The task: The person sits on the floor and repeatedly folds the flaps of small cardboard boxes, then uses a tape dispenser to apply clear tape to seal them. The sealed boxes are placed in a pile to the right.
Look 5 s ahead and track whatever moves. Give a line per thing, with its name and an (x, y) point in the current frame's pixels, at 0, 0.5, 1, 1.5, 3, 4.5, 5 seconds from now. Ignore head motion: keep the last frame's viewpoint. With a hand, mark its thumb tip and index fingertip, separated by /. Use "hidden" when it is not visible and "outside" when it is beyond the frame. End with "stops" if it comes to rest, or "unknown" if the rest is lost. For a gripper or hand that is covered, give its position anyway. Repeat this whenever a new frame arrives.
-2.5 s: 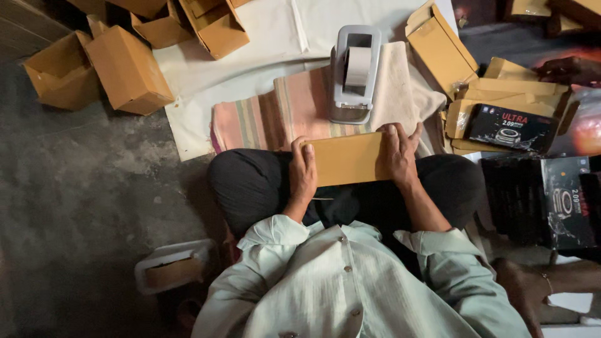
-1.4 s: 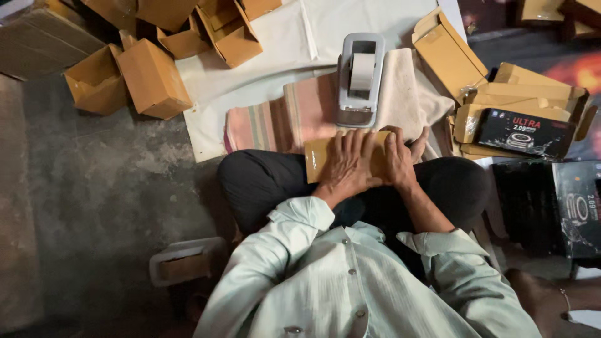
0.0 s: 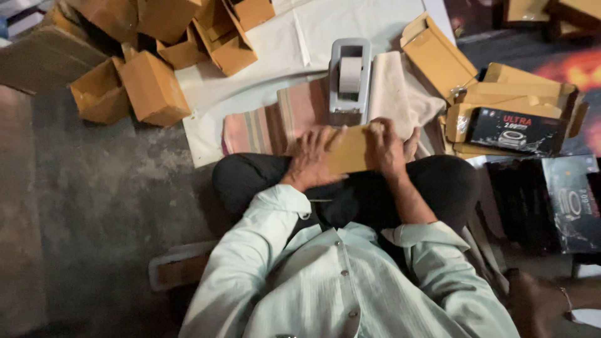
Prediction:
small brown cardboard box: (346, 150) (343, 138) (337, 139) (337, 134) (575, 6) stops
small brown cardboard box with end flaps: (521, 94) (521, 94) (521, 94) (521, 94) (521, 94) (548, 29) (344, 156)
left hand: (345, 178)/(343, 127) (325, 139)/(303, 106) (307, 132)/(299, 114) (289, 137)/(294, 122) (357, 174)/(344, 175) (378, 170)/(373, 166) (298, 157)/(290, 132)
right hand: (375, 127)/(374, 121) (392, 121)/(387, 117) (382, 118)/(381, 115) (381, 143)/(379, 146) (418, 143)/(418, 144) outside (395, 149)/(403, 141)

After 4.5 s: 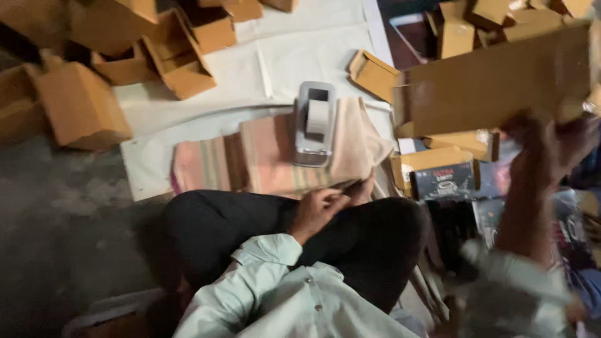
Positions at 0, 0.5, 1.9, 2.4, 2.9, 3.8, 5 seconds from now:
small brown cardboard box with end flaps: (496, 83) (323, 195) (308, 212) (308, 228) (308, 236) (305, 221) (306, 203)
grey tape dispenser: (315, 124) (315, 124) (315, 124) (315, 124) (315, 124) (315, 124) (306, 115)
left hand: (346, 200)/(340, 193) (270, 194)/(259, 164) (304, 201)/(279, 163) (290, 192)/(295, 179) (287, 195)/(296, 192) (304, 179)/(298, 172) (304, 165)/(304, 161)
right hand: (542, 116)/(558, 112) (366, 183)/(374, 174) (323, 198)/(337, 167) (326, 191)/(327, 176) (330, 190)/(323, 182) (333, 142)/(337, 143) (321, 167)/(339, 159)

